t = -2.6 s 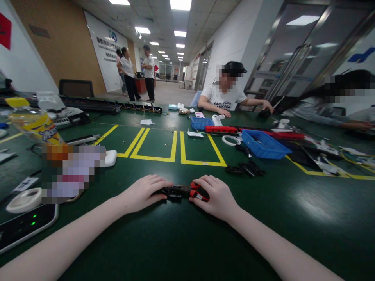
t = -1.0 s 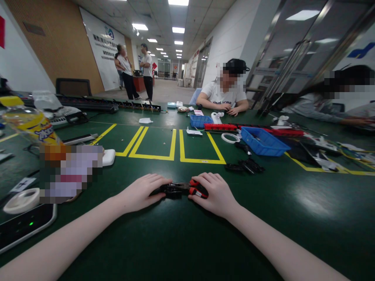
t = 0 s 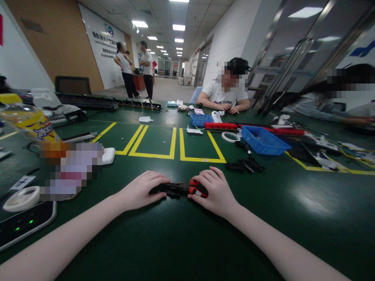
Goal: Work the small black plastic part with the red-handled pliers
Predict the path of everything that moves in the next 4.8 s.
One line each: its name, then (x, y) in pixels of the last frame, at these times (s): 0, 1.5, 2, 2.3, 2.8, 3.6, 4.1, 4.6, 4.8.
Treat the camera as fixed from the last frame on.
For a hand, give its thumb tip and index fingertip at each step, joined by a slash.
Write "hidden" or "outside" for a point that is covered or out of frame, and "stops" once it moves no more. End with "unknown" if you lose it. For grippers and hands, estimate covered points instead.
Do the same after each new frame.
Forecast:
red-handled pliers: (192, 188) (194, 180) (194, 182) (193, 185) (193, 184) (193, 186) stops
right hand: (190, 195)/(192, 181) (192, 186)/(194, 174) (191, 189)/(193, 175) (191, 190)/(192, 177) (191, 189)/(193, 178) (191, 191)/(192, 179) stops

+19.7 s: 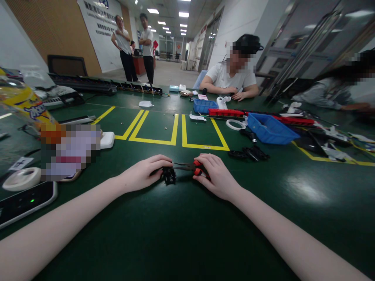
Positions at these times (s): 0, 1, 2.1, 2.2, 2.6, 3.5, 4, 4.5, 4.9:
red-handled pliers: (196, 169) (195, 173) (196, 174) (197, 173) (206, 169) stops
small black plastic part: (168, 175) (163, 176) (169, 175) (170, 173) (178, 168) stops
left hand: (161, 173)/(175, 166) (166, 184)/(175, 167) (173, 185)/(176, 169) (173, 183)/(177, 168) (180, 177)/(186, 165) stops
right hand: (195, 176)/(193, 162) (192, 180)/(194, 165) (191, 181)/(198, 172) (192, 180)/(199, 171) (200, 175)/(206, 167) (199, 175)/(204, 166) stops

